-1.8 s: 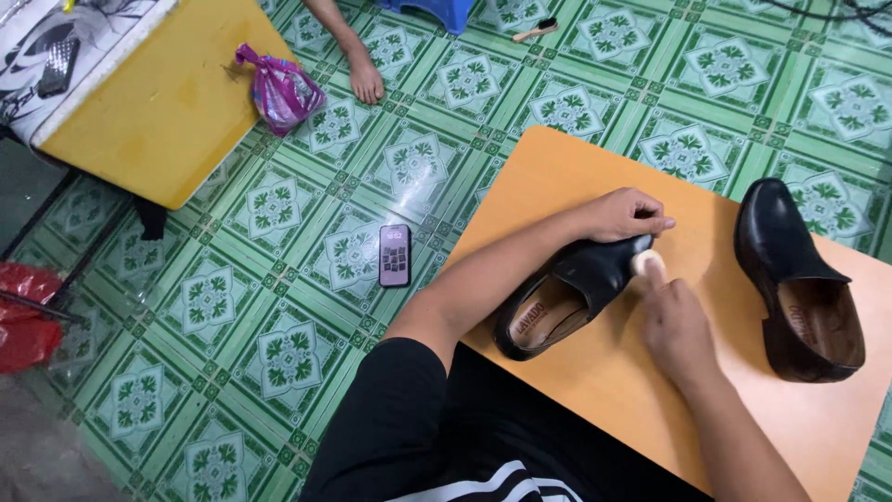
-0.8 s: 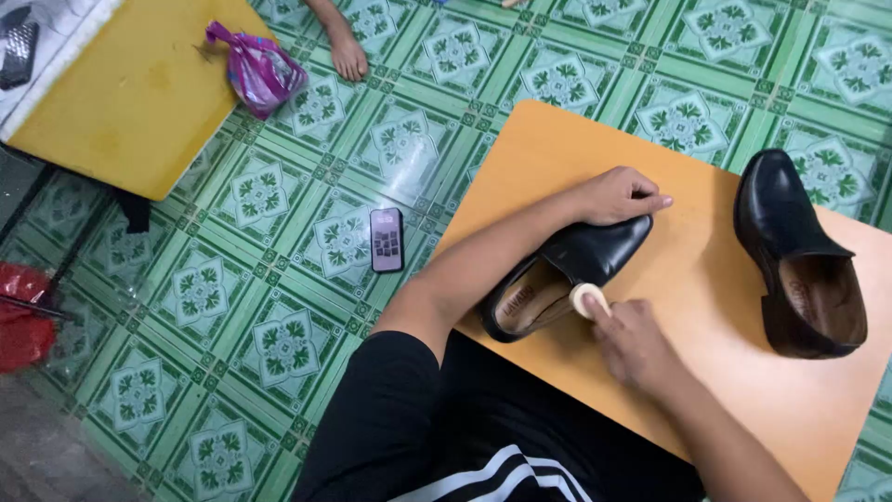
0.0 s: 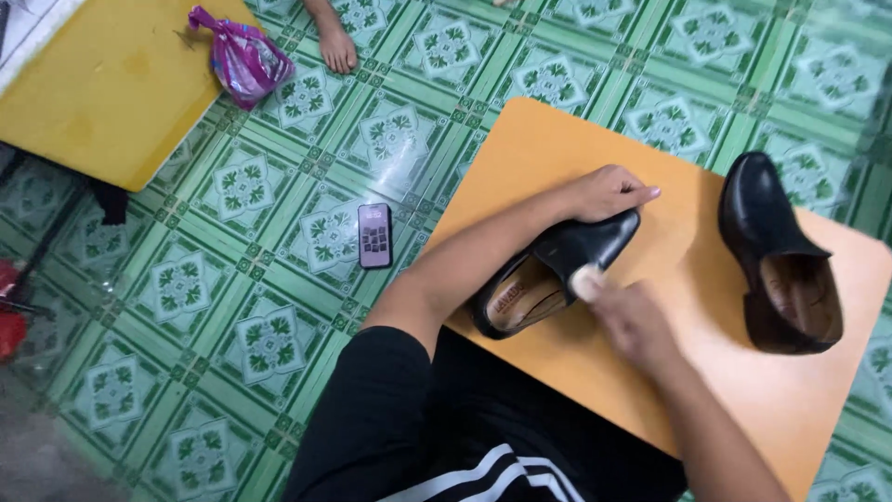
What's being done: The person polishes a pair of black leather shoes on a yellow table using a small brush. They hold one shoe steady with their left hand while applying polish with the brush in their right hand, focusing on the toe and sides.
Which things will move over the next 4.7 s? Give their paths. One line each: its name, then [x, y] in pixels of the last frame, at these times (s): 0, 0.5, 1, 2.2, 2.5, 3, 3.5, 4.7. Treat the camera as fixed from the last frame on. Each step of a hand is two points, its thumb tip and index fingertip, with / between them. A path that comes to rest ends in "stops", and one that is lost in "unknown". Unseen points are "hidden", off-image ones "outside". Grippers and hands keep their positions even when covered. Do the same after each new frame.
small round-headed wooden brush: [590, 284] [600, 284] [638, 246] [601, 266] [643, 242] [586, 269] [640, 232] [646, 225]
left hand: [651, 194]/[627, 215] [657, 187]/[636, 219] [658, 186]/[642, 223] [651, 183]/[656, 200] [653, 189]/[652, 203] [649, 185]/[649, 201] [643, 169]/[646, 203] [610, 156]/[650, 192]
right hand: [601, 305]/[592, 282] [606, 300]/[603, 277] [632, 275]/[637, 269] [624, 283]/[625, 292] [642, 269]/[641, 244] [606, 283]/[591, 275] [639, 268]/[634, 255] [640, 261]/[636, 242]

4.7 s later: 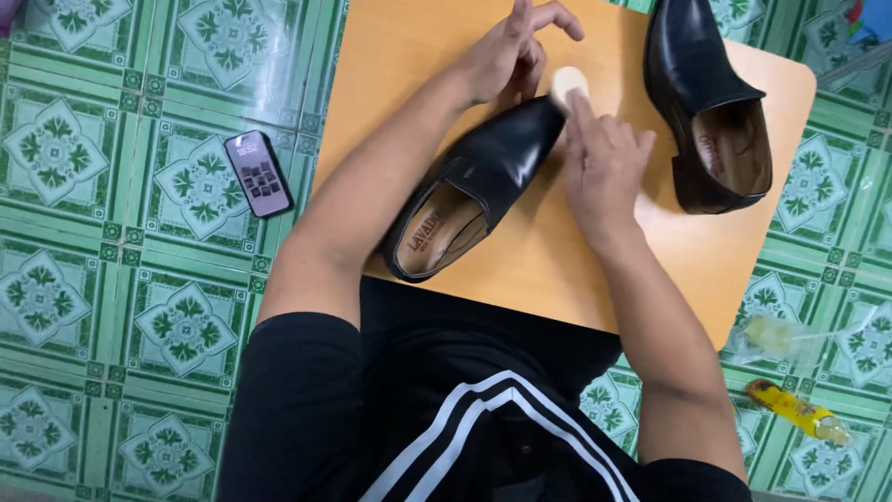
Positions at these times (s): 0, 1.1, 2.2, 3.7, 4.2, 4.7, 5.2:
black leather shoe: [474, 184] [472, 193] [486, 188] [519, 177] [516, 191] [492, 191] [489, 188]
small round-headed wooden brush: [571, 92] [561, 126] [608, 116] [599, 132] [587, 132] [550, 131] [551, 123]
left hand: [518, 3]/[574, 47] [574, 49]/[557, 76] [572, 131]/[537, 114] [579, 32]/[608, 59] [601, 56]/[604, 101] [582, 74]/[600, 110] [587, 67]/[596, 96]
right hand: [569, 139]/[562, 115] [563, 158]/[565, 131] [603, 150]/[622, 103] [604, 168]/[619, 118] [589, 168]/[598, 118] [558, 162]/[555, 120] [558, 160]/[548, 138]

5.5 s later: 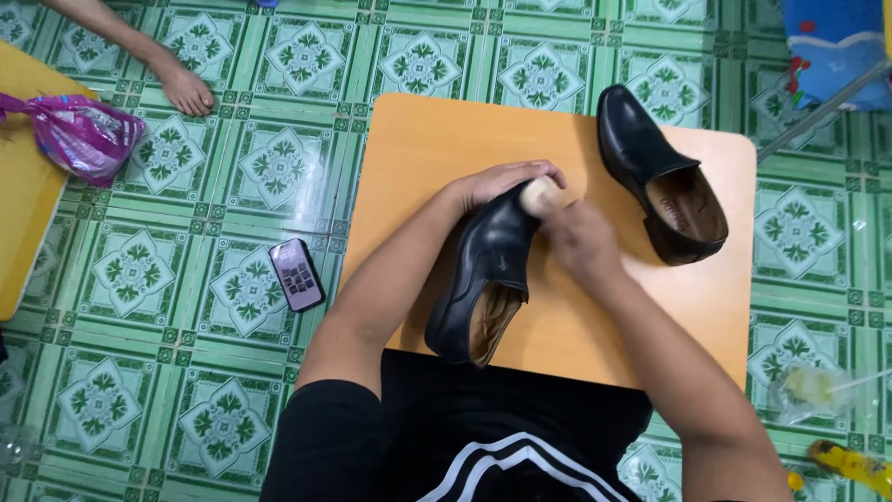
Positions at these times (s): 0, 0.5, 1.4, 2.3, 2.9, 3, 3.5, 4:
small round-headed wooden brush: [542, 198] [500, 239] [508, 230] [507, 252] [525, 233] [539, 216] [514, 249] [509, 257]
right hand: [551, 222]/[541, 196] [524, 258]/[504, 238] [512, 255]/[502, 232] [524, 266]/[510, 245] [536, 256]/[516, 243] [549, 244]/[534, 226] [530, 267]/[531, 246] [524, 271]/[521, 252]

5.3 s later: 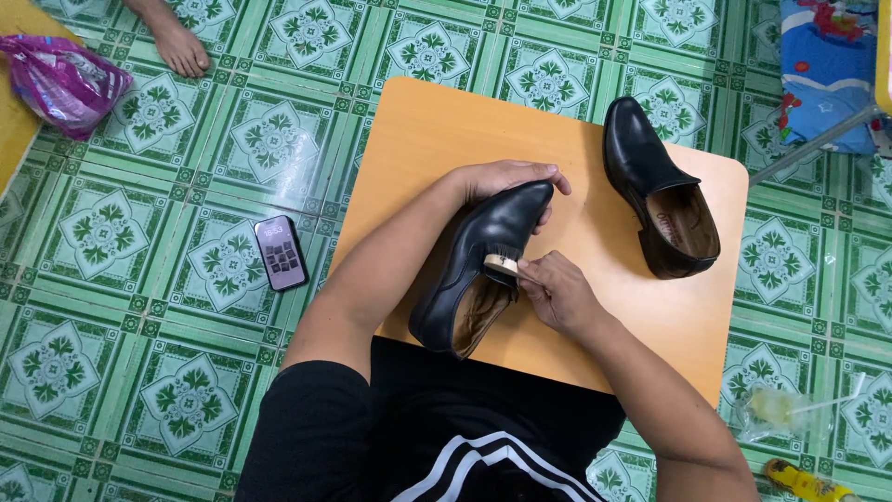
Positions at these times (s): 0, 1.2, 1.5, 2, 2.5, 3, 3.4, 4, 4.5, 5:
small round-headed wooden brush: [506, 266] [511, 243] [531, 232] [532, 220] [539, 226] [521, 244] [548, 226] [506, 272] [511, 257] [508, 265]
right hand: [522, 281]/[517, 260] [524, 263]/[525, 245] [530, 248]/[536, 230] [550, 238]/[550, 211] [553, 240]/[557, 210] [530, 263]/[526, 230] [558, 245]/[556, 218] [527, 289]/[515, 269] [532, 273]/[523, 255] [528, 280]/[520, 268]

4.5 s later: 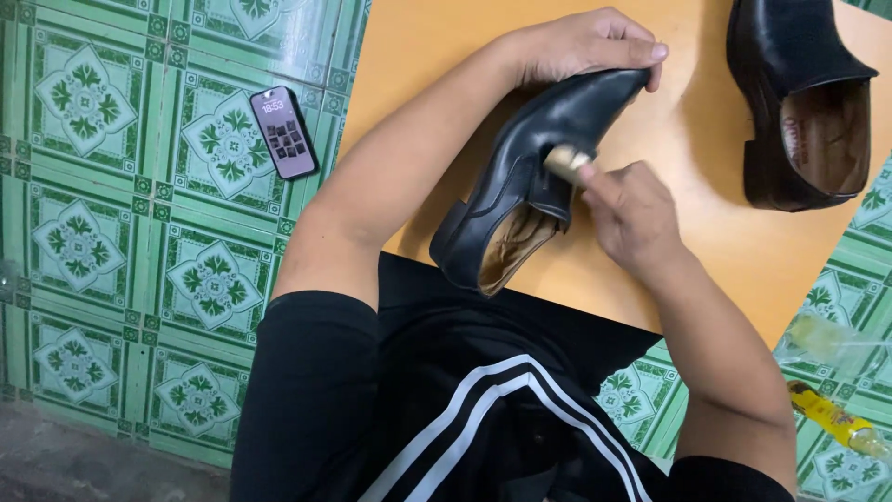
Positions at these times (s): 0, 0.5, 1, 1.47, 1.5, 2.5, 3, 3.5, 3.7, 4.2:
small round-headed wooden brush: [571, 166] [567, 179] [556, 170] [561, 162] [561, 162] [562, 148] [553, 169] [570, 146] [557, 158] [557, 162]
left hand: [667, 54]/[651, 91] [662, 59]/[651, 95] [661, 50]/[649, 87] [665, 42]/[653, 78] [665, 42]/[653, 78] [664, 44]/[653, 80] [666, 42]/[662, 75] [669, 46]/[652, 83] [671, 44]/[649, 84] [671, 40]/[661, 70]
right hand: [596, 188]/[590, 166] [590, 199]/[584, 187] [583, 193]/[572, 176] [584, 184]/[576, 164] [584, 184]/[576, 164] [597, 175]/[575, 161] [587, 191]/[565, 176] [588, 175]/[581, 153] [579, 190]/[571, 165] [588, 196]/[568, 176]

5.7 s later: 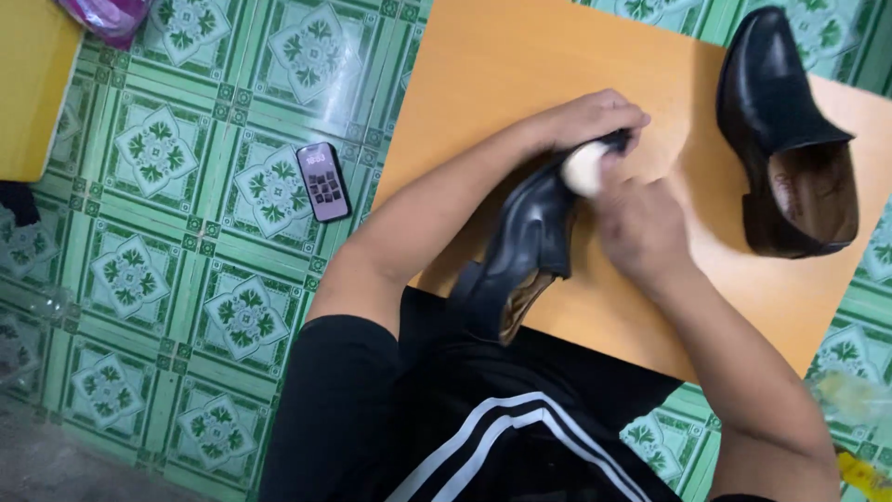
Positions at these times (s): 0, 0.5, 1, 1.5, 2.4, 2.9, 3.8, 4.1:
black leather shoe: [527, 240] [529, 249] [525, 256] [526, 247] [523, 253] [531, 245] [507, 230] [501, 225]
small round-headed wooden brush: [587, 170] [531, 236] [532, 248] [568, 201] [598, 167] [582, 184] [561, 199] [540, 204]
left hand: [647, 124]/[625, 155] [647, 119]/[624, 156] [647, 120]/[618, 155] [655, 115]/[624, 155] [659, 104]/[620, 154] [644, 97]/[609, 142] [661, 103]/[624, 144] [654, 102]/[626, 137]
right hand: [596, 200]/[599, 164] [560, 241]/[552, 219] [558, 249]/[545, 232] [588, 232]/[584, 223] [602, 210]/[598, 206] [593, 219]/[587, 193] [582, 221]/[567, 199] [565, 231]/[552, 211]

